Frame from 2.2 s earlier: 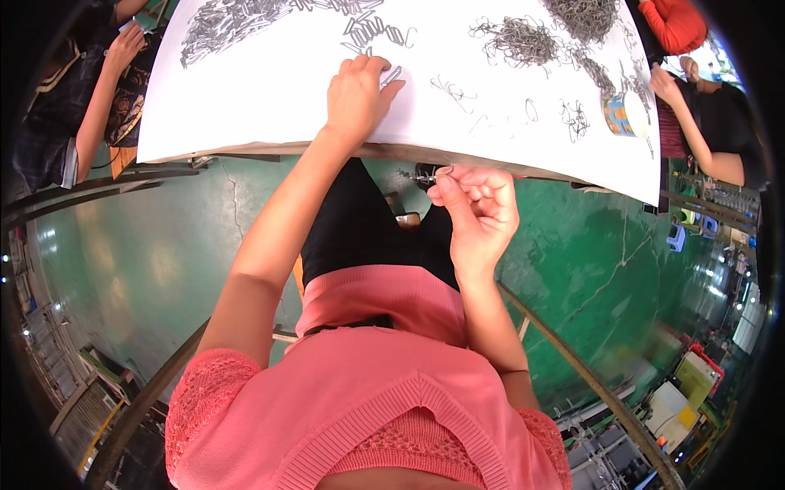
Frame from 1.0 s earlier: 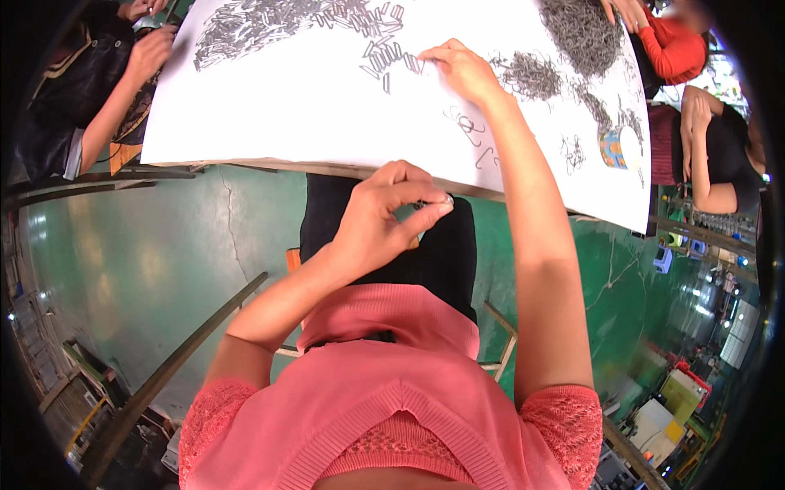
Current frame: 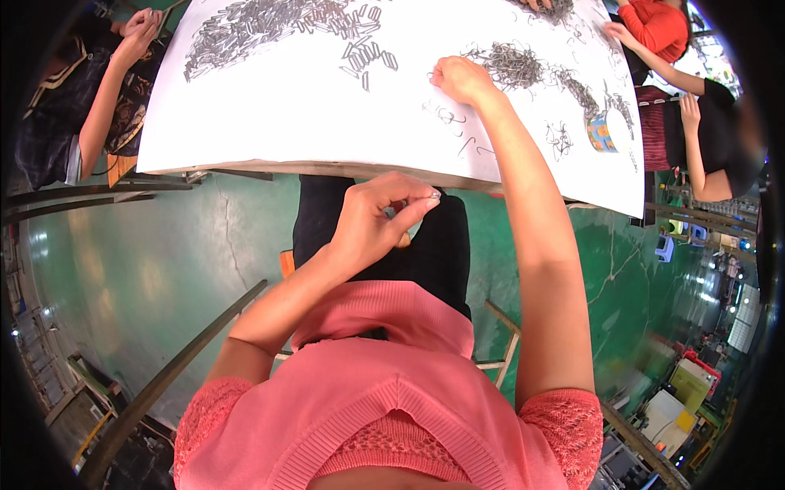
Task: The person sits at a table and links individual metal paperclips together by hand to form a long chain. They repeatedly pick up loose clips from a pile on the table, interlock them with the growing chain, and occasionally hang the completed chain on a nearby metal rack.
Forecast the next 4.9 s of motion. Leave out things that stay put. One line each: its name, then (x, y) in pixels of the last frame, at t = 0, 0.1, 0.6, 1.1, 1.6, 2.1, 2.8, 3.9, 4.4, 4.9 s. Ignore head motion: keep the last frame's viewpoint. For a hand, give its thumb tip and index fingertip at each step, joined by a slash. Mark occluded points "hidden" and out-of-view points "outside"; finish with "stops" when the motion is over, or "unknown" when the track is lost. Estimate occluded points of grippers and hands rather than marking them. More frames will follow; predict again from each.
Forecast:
chain of metal clips and hooks: (420, 201) (418, 201) (416, 190) (414, 184) (406, 191) (408, 192) (409, 179) (406, 177) (405, 180) (401, 173)
thin wire hook: (433, 77) (432, 86) (431, 183) (441, 171) hidden hidden hidden hidden hidden hidden
oblong metal clip: (365, 81) (365, 81) (365, 81) (365, 81) (396, 108) (434, 145) (437, 178) hidden hidden hidden
thin wire hook: hidden hidden hidden hidden hidden hidden hidden (445, 64) (444, 66) (430, 59)
left hand: (426, 205)/(428, 196) (425, 202)/(428, 193) (417, 196)/(415, 183) (404, 152)/(398, 137) (358, 93)/(359, 81) (428, 144)/(430, 139) (428, 188)/(432, 179) (415, 185)/(419, 176) (411, 185)/(416, 178) (404, 180)/(408, 173)
right hand: (434, 82)/(442, 79) (434, 87)/(440, 85) (447, 177)/(441, 176) (449, 178)/(451, 172) (437, 187)/(434, 182) (430, 183)/(437, 176) (469, 82)/(480, 67) (476, 70)/(466, 60) (454, 65)/(453, 65) (445, 62)/(447, 58)

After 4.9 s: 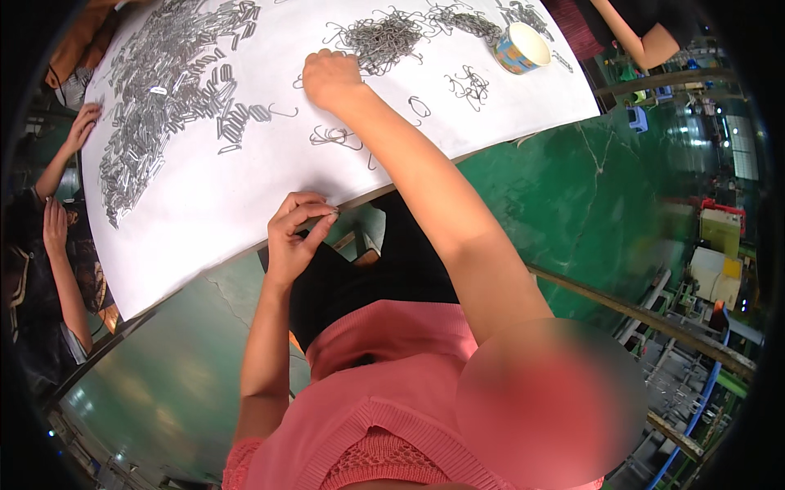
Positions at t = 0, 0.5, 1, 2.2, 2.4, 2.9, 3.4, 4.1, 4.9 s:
chain of metal clips and hooks: (325, 214) (325, 215) (323, 214) (327, 215) (326, 217) (327, 218) (340, 223) (354, 241) (340, 234)
thin wire hook: (299, 82) (307, 85) (307, 85) (307, 85) (307, 85) (307, 85) (307, 85) (359, 176) (352, 236)
left hand: (332, 218)/(332, 211) (330, 216)/(329, 210) (331, 216)/(329, 210) (335, 220)/(335, 213) (334, 219)/(334, 209) (333, 218)/(332, 211) (341, 228)/(341, 220) (364, 239)/(363, 231) (304, 200)/(295, 183)
right hand: (318, 74)/(319, 67) (347, 61)/(343, 58) (449, 88)/(451, 79) (513, 97)/(518, 99) (490, 89)/(494, 86) (437, 114)/(438, 111) (387, 83)/(389, 78) (369, 160)/(366, 164) (379, 221)/(375, 214)

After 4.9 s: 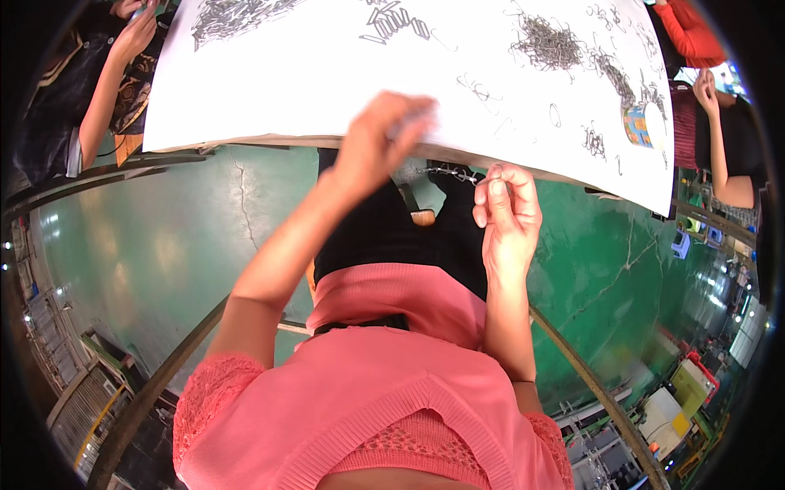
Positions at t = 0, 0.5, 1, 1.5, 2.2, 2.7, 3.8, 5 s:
chain of metal clips and hooks: (451, 173) (441, 179) (441, 178) (449, 160) (430, 157) (432, 156) (433, 156) (435, 163)
oblong metal clip: (372, 39) (369, 15) (479, 148) (474, 159) hidden hidden hidden hidden
tangled bunch of wire hooks: (548, 44) (548, 44) (548, 44) (548, 44) (548, 44) (516, 11) (535, 23) (535, 23)
left hand: (424, 125)/(427, 105) (372, 41)/(372, 37) (465, 146)/(471, 142) (458, 170)/(464, 160) (439, 164)/(444, 155) (439, 163)/(445, 153) (440, 164)/(447, 156) (442, 172)/(449, 163)
right hand: (496, 182)/(495, 174) (476, 187)/(475, 177) (469, 177)/(481, 170) (486, 143)/(490, 134) (492, 74)/(507, 68) (539, 3)/outside (465, 23)/(463, 12) (456, 23)/(461, 22)

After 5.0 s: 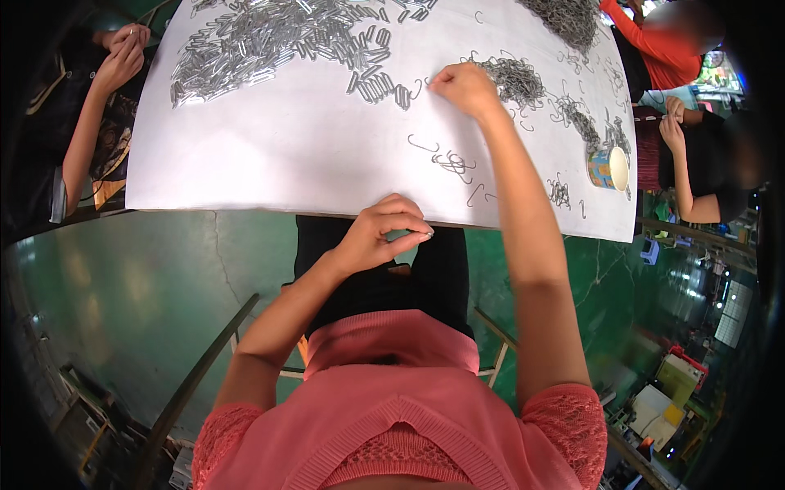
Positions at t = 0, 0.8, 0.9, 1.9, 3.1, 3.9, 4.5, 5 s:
chain of metal clips and hooks: (415, 234) (420, 239) (421, 241) (420, 249) (443, 238) (436, 257) (439, 265) (434, 255)
thin wire hook: (429, 83) (450, 221) (449, 228) (446, 247) hidden hidden hidden hidden
oblong metal clip: hidden hidden hidden (350, 77) (456, 234) hidden hidden hidden
thin wire hook: hidden hidden hidden hidden hidden hidden (457, 98) (476, 201)
left hand: (421, 241)/(427, 234) (425, 246)/(429, 235) (426, 246)/(430, 235) (347, 78)/(336, 72) (445, 240)/(449, 233) (438, 261)/(444, 253) (439, 269)/(446, 262) (440, 259)/(446, 249)
right hand: (433, 85)/(438, 83) (460, 218)/(472, 196) (460, 229)/(472, 207) (448, 254)/(470, 251) (457, 238)/(471, 226) (555, 173)/(560, 171) (458, 99)/(458, 99) (489, 191)/(483, 192)

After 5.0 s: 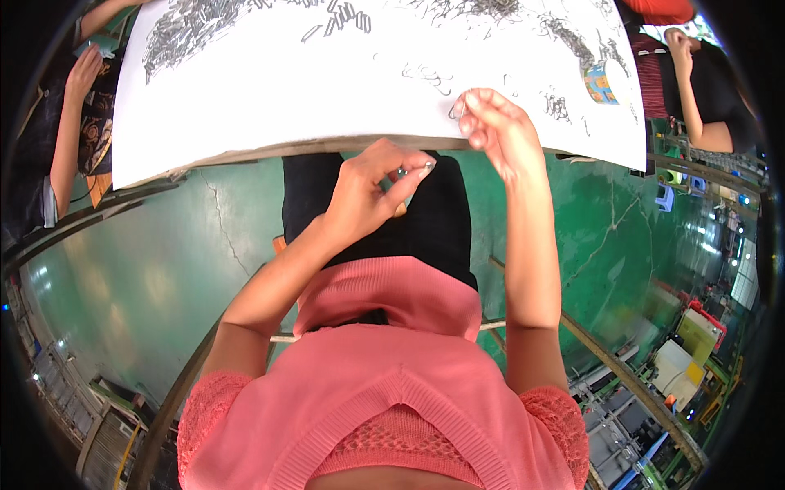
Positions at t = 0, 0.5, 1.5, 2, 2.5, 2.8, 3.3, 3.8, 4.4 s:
chain of metal clips and hooks: (415, 169) (420, 159) (394, 154) (403, 139) (418, 176) (422, 167) (441, 159) (544, 176) (638, 350)
thin wire hook: (456, 109) (445, 146) (419, 144) hidden hidden hidden hidden hidden hidden
oblong metal clip: (312, 33) (312, 33) (411, 119) (411, 125) hidden hidden hidden hidden hidden
thin wire hook: hidden hidden hidden hidden (453, 43) (455, 103) (482, 165) (708, 276) hidden
left hand: (422, 173)/(427, 160) (423, 171)/(427, 141) (405, 117)/(410, 111) (402, 137)/(407, 129) (413, 171)/(422, 159) (419, 168)/(428, 154) (447, 180)/(461, 155) (481, 117)/(494, 98) (492, 124)/(523, 132)
right hand: (469, 95)/(464, 98) (453, 145)/(451, 146) (416, 151)/(422, 146) (438, 128)/(437, 123) (453, 43)/(458, 42) (470, 91)/(464, 95) (487, 166)/(483, 163) (709, 286)/(710, 269) unknown

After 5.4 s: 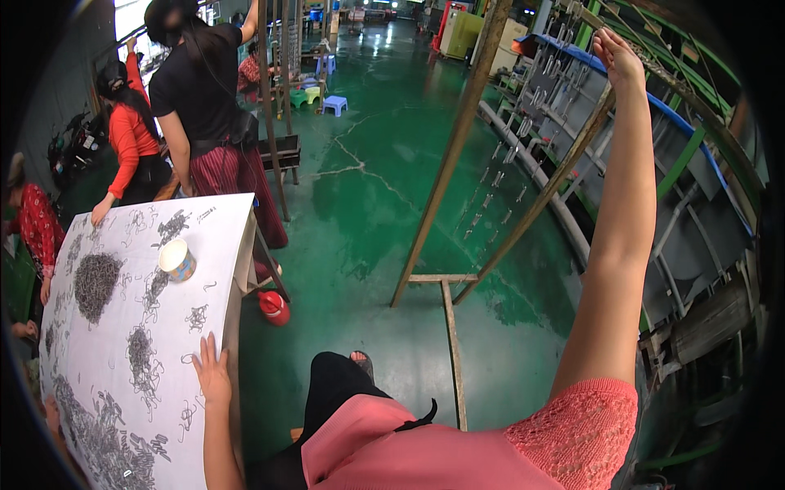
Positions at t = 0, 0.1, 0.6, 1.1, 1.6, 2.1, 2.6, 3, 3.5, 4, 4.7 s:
chain of metal clips and hooks: (505, 159) (508, 160) (531, 125) (489, 199) (489, 199) (497, 202) (490, 200) (498, 201) (502, 200) (510, 199) (505, 190)
right hand: (602, 29)/(599, 26) (609, 24)/(606, 22) (600, 4)/(600, 3) (594, 26)/(595, 25) (490, 244)/(491, 242) (475, 243)/(482, 238) (463, 241)/(470, 235) (470, 245)/(474, 243) (476, 245)/(478, 243) (480, 249)/(482, 248) (471, 257)/(481, 249)

